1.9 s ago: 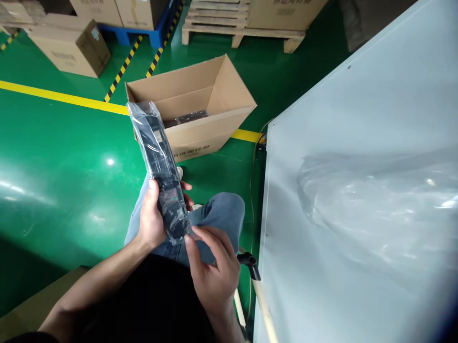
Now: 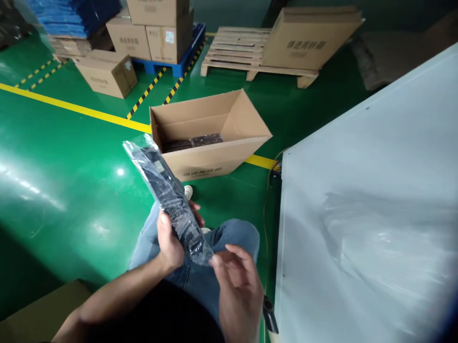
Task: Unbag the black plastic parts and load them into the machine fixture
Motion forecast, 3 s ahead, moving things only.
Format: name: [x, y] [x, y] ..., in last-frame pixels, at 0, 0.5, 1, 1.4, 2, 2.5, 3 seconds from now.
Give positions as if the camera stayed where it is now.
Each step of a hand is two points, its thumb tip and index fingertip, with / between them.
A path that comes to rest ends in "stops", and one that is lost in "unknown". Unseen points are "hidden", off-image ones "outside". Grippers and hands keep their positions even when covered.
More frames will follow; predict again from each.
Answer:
long black plastic part: [169, 198] [166, 196] [211, 235] [223, 236] [212, 261] [205, 232] [224, 260]
clear plastic bag: [168, 198] [165, 195] [213, 230] [225, 232] [223, 260] [213, 234] [233, 261]
left hand: [160, 209]/[192, 207] [152, 202]/[190, 201] [193, 263]/[214, 240] [206, 265]/[223, 242] [195, 264]/[202, 263] [195, 248]/[192, 217] [207, 270]/[201, 240]
right hand: [213, 255]/[223, 251] [223, 252]/[228, 256] [228, 244]/[230, 231] [242, 243]/[241, 236] [289, 258]/[291, 271] [293, 292]/[295, 282] [255, 258]/[255, 243]

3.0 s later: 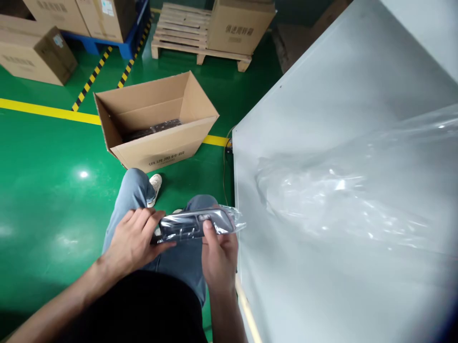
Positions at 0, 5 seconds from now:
right hand: [206, 217]/[208, 206] outside

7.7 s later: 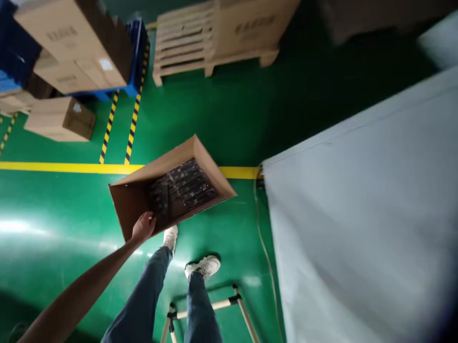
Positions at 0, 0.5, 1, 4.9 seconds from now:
long black plastic part: hidden [168, 194] [142, 247] hidden
clear plastic bag: hidden [168, 192] [142, 246] outside
left hand: [155, 217]/[156, 215] [171, 201]/[165, 195] [151, 248]/[145, 237] unknown

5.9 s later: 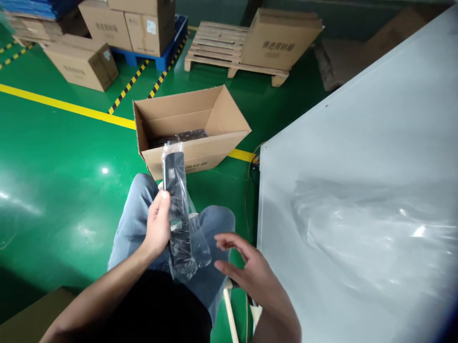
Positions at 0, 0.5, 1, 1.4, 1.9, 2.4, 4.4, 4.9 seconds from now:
long black plastic part: [177, 212] [189, 254] [197, 258] [197, 250] [188, 254] [180, 240] [176, 241] [181, 215]
clear plastic bag: [183, 214] [199, 256] [208, 259] [214, 254] [206, 262] [201, 244] [198, 242] [197, 211]
left hand: [168, 186]/[180, 191] [190, 207]/[199, 227] [201, 230]/[200, 242] [211, 239]/[204, 220] [204, 224]/[198, 223] [194, 206]/[192, 214] [187, 200]/[193, 228] unknown
right hand: [213, 247]/[214, 235] [226, 217]/[220, 228] [247, 202]/[240, 212] [264, 214]/[251, 228] [267, 208]/[259, 221] [268, 222]/[255, 212] [249, 226]/[243, 225] [186, 236]/[187, 240]

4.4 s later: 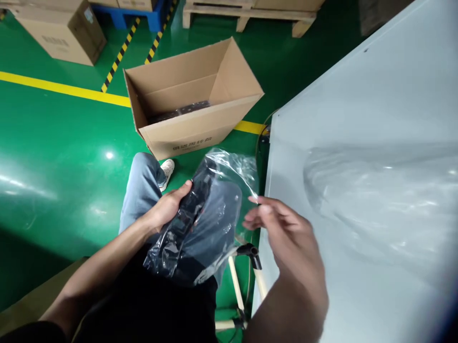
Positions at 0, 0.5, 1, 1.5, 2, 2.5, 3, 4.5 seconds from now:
long black plastic part: [182, 217] [186, 192] [194, 191] [203, 221] [230, 241] [224, 244] [218, 239] [192, 233]
clear plastic bag: [205, 217] [203, 187] [203, 179] [218, 223] [247, 233] [242, 243] [221, 238] [206, 241]
right hand: [262, 198]/[255, 198] [192, 212]/[194, 215] [187, 235]/[184, 236] [237, 186]/[234, 179] [267, 212]/[255, 198] [268, 219]/[246, 206] [272, 225]/[246, 210] [261, 203]/[254, 202]

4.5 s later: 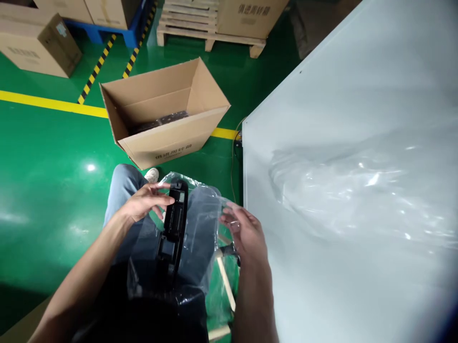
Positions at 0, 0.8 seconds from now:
right hand: [230, 202]/[226, 201] [211, 205]/[217, 190]

